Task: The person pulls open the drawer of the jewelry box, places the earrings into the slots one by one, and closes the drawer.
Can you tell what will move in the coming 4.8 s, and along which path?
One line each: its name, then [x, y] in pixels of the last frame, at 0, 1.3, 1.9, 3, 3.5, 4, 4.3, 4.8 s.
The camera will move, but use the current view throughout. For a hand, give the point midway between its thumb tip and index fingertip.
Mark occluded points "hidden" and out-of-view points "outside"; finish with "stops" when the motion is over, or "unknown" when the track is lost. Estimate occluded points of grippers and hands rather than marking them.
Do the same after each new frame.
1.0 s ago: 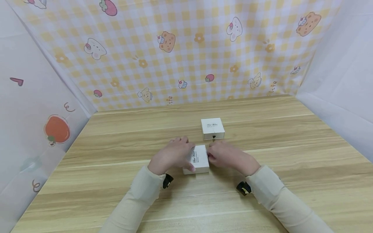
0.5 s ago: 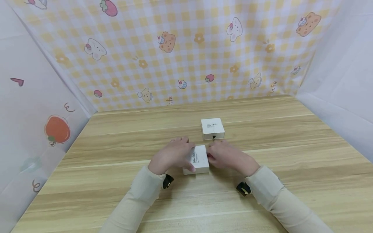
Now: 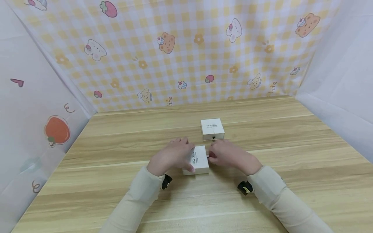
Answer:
white jewelry box with black pull tab: [196, 160] [198, 160] [199, 159] [199, 157] [198, 156] [196, 154] [194, 153] [193, 150]
left hand: [192, 162] [194, 159] [196, 159] [201, 159] [202, 157] [193, 156] [190, 157] [190, 155]

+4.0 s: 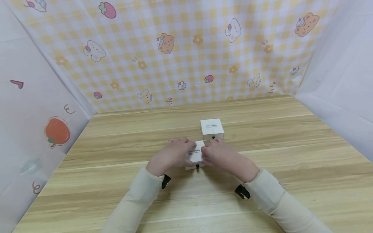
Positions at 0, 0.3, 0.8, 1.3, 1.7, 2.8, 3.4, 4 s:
white jewelry box with black pull tab: [195, 155] [194, 153] [193, 150] [191, 146] [191, 142] [190, 135] [190, 133] hidden
left hand: [193, 156] [190, 157] [190, 155] [188, 150] [188, 145] [187, 137] [186, 135] unknown
right hand: [204, 161] [204, 159] [203, 157] [198, 153] [197, 149] [198, 139] [198, 138] unknown

